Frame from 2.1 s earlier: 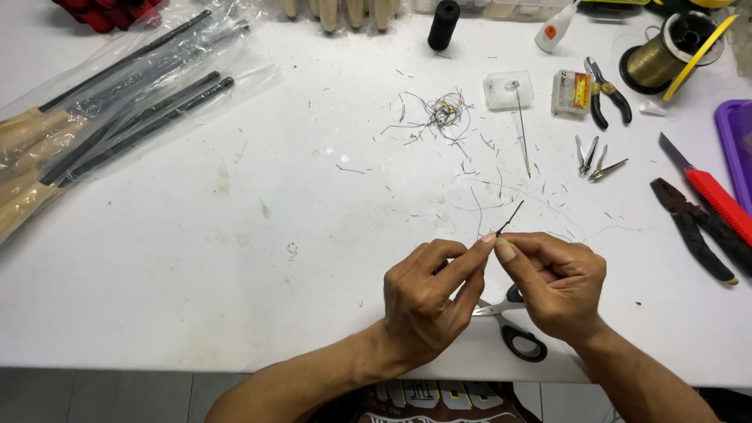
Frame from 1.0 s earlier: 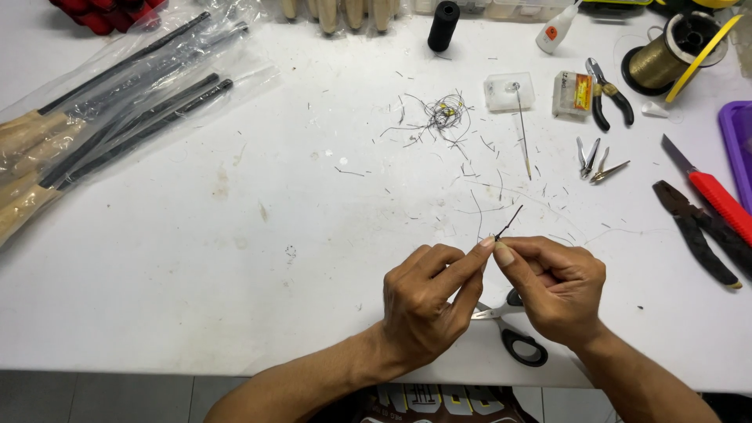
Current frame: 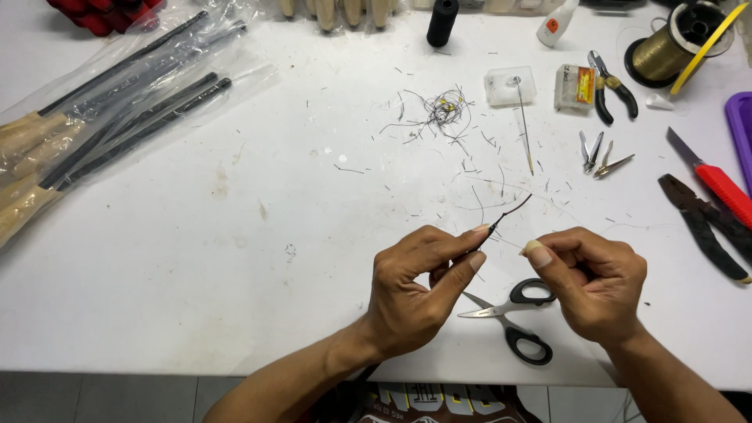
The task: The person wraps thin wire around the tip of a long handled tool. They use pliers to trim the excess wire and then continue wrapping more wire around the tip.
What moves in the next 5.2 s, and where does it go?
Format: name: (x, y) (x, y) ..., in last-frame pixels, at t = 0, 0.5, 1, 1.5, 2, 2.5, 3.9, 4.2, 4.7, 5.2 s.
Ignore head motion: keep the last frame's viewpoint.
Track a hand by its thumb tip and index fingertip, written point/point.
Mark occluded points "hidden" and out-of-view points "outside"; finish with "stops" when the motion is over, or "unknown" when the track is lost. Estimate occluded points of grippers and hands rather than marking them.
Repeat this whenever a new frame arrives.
thin black rod with cord tip: (488, 233) (489, 234) (489, 237) (490, 242) (490, 247) (498, 248) (491, 256) stops
thin wire strand: (510, 243) (517, 246) (516, 245) (516, 250) (515, 255) (516, 256) (507, 263) stops
left hand: (478, 257)/(484, 231) (475, 257)/(486, 226) (472, 254)/(488, 232) (487, 266)/(478, 256) (490, 269)/(487, 253) (485, 264)/(497, 258) (484, 265)/(497, 284) (483, 265)/(493, 289) (482, 264)/(490, 292) (490, 273)/(472, 274)
right hand: (535, 249)/(534, 255) (546, 256)/(544, 260) (548, 255)/(545, 256) (546, 258)/(543, 259) (540, 265)/(539, 268) (541, 263)/(539, 266) (530, 267)/(527, 268) stops

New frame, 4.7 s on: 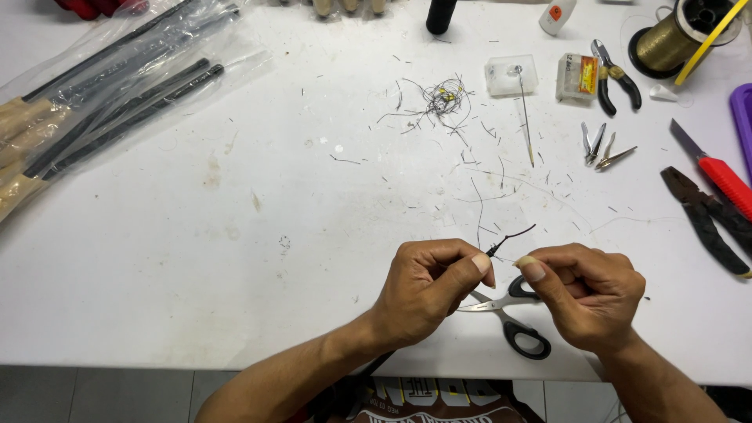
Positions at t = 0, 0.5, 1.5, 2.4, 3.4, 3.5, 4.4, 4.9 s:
thin black rod with cord tip: (492, 250) (490, 251) (491, 245) (499, 248) (502, 254) (501, 255) (479, 252) (477, 248)
left hand: (485, 259)/(491, 287) (492, 268)/(473, 269) (492, 264)/(483, 258) (488, 262)/(506, 261) (500, 274)/(498, 266) (496, 271)/(499, 269) (490, 264)/(490, 267) (478, 255)/(471, 278)
right hand: (530, 265)/(528, 263) (530, 264)/(530, 264) (533, 279)/(530, 279) (539, 264)/(537, 266) (537, 264)/(534, 265) (533, 265)/(530, 267) (514, 266)/(522, 231) (459, 252)/(464, 241)

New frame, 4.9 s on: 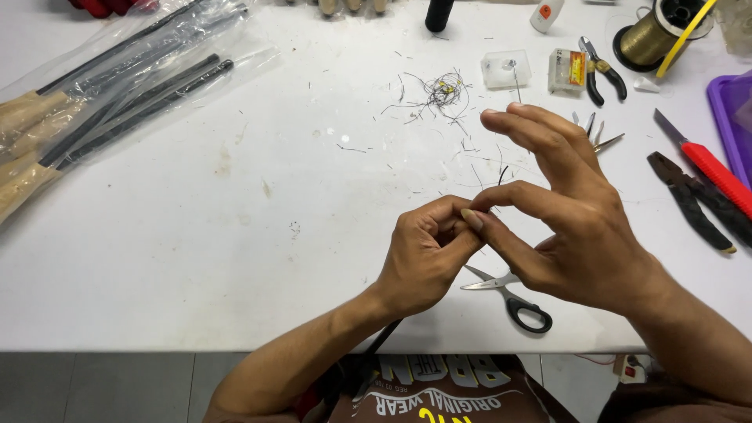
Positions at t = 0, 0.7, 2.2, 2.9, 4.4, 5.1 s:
gold nail clipper: (604, 141) hidden (541, 211) (534, 214) (515, 229) (567, 190)
left hand: (486, 218)/(479, 240) (494, 224)/(491, 228) (495, 225)/(494, 227) (494, 225)/(496, 224) (492, 223)/(494, 222) (490, 223)/(487, 227)
right hand: (469, 211)/(474, 201) (535, 175)/(548, 168) (547, 241)/(589, 201) (533, 247)/(575, 207) (515, 254)/(552, 230) (557, 207)/(568, 187)

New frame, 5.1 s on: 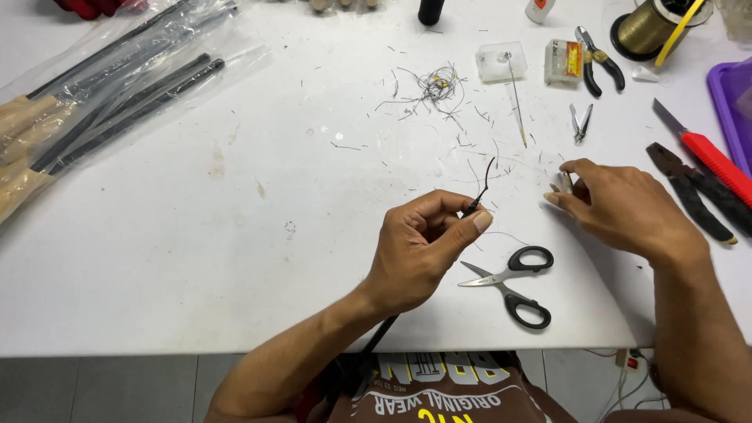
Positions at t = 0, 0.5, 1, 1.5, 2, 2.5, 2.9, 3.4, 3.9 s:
left hand: (485, 219)/(482, 224) (480, 211)/(477, 214) (481, 209)/(482, 209) (483, 208)/(480, 211) (484, 208)/(479, 211) (485, 211)/(484, 210) (486, 223)/(486, 225) (489, 228)/(483, 223) (481, 225)/(470, 229)

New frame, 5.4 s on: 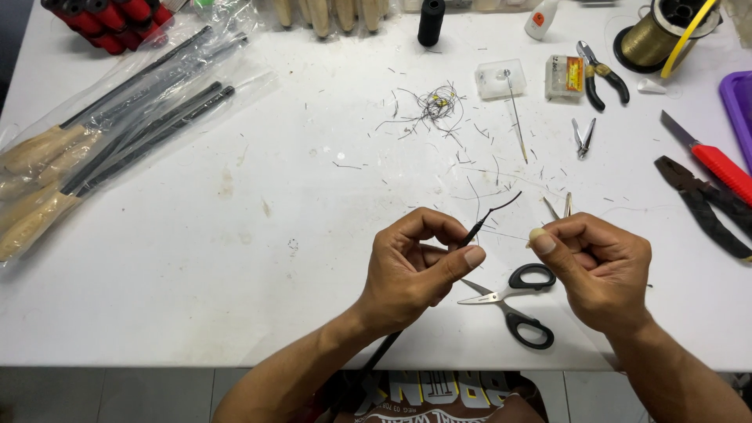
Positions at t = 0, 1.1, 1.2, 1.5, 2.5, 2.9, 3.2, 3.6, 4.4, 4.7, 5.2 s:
thin black rod with cord tip: (472, 233) (489, 243) (483, 239) (475, 226) (479, 241) (485, 229) (485, 229) (484, 225) (472, 233) stops
thin wire strand: (506, 235) (516, 253) (492, 269) (509, 245) (510, 243) (507, 242) (508, 254) (509, 244) (501, 242) (506, 242) (508, 239)
left hand: (474, 252)/(462, 243) (489, 265)/(480, 264) (483, 258)/(477, 258) (467, 243)/(471, 252) (482, 259)/(478, 236) (475, 252)/(476, 230) (474, 252)/(478, 232) (472, 250)/(477, 229) (479, 254)/(461, 244) (478, 254)/(461, 250) (474, 251)/(464, 250)
right hand: (539, 237)/(538, 245) (549, 257)/(535, 264) (511, 292)/(506, 289) (538, 261)/(545, 263) (535, 254)/(541, 246) (534, 260)/(535, 248) (539, 279)/(540, 263) (540, 263)/(541, 254) (529, 266)/(530, 256) (532, 259)/(537, 249) (535, 252)/(543, 246)

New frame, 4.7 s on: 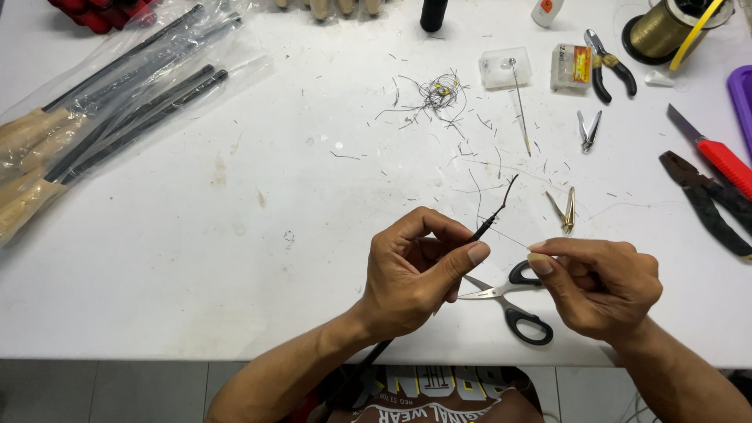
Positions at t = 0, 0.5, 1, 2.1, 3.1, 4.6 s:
thin black rod with cord tip: (483, 228) (482, 227) (480, 225) (482, 224) (489, 237) (453, 238)
left hand: (483, 252)/(465, 247) (478, 248)/(468, 247) (475, 247)/(477, 241) (469, 238)/(481, 244) (484, 257)/(489, 248) (469, 247)/(468, 252)
right hand: (536, 256)/(542, 246) (539, 249)/(547, 243) (541, 245)/(549, 240) (540, 243)/(546, 241) (533, 249)/(538, 246) (525, 119)/(541, 120)

